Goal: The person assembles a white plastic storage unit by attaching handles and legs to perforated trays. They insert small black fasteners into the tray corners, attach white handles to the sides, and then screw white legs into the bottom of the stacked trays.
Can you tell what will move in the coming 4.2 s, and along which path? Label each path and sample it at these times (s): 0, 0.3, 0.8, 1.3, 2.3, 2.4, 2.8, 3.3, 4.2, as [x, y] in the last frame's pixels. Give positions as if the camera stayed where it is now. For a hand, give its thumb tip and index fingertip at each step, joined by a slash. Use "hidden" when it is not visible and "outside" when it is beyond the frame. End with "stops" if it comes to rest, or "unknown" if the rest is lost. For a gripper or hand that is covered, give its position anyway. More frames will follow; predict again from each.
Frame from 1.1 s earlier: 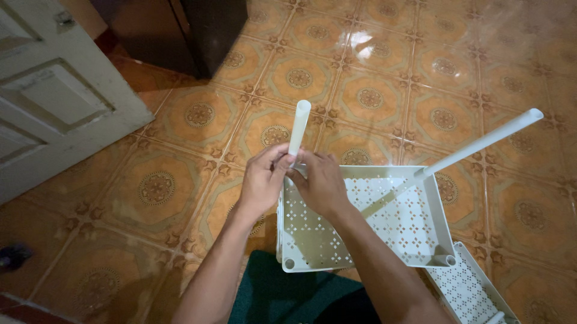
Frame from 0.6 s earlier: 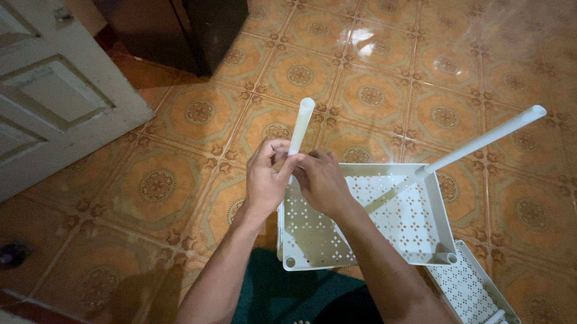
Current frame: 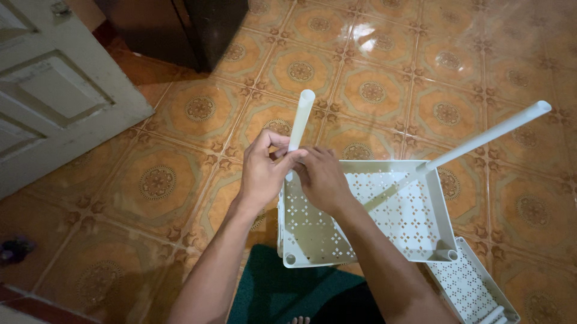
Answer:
white plastic tube leg: [300, 124] [301, 125] [302, 123] [301, 128] [300, 132] [302, 132] [301, 129] [291, 119] [353, 193]
left hand: [303, 151]/[288, 145] [295, 148]/[298, 128] [302, 150]/[289, 143] [304, 141]/[305, 130] [306, 136]/[312, 97] [303, 137]/[316, 104] [311, 129]/[304, 115] [311, 111]/[277, 92] [347, 218]/[344, 177]
right hand: [296, 166]/[291, 159] [289, 168]/[298, 155] [296, 166]/[299, 160] [293, 169]/[297, 164] [287, 172]/[294, 160] [285, 172]/[296, 160] [290, 168]/[291, 163] [297, 161]/[292, 157] [366, 159]/[370, 148]

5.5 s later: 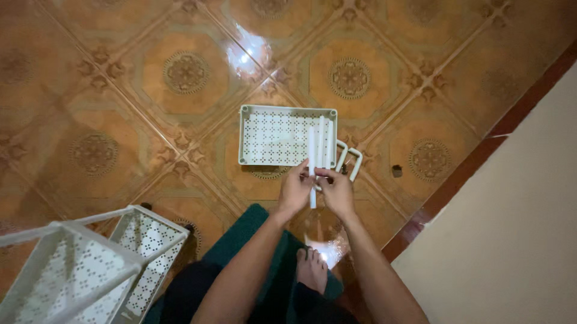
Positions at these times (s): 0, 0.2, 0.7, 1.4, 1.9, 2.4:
white plastic tube leg: [312, 167] [312, 157] [316, 146] [323, 162] stops
left hand: [312, 177]/[309, 159] [312, 171]/[307, 157] [312, 166]/[310, 155] [275, 178]/[264, 164] outside outside
right hand: [321, 178]/[317, 170] [319, 179]/[316, 169] [317, 174]/[314, 159] [285, 186]/[282, 166] outside outside

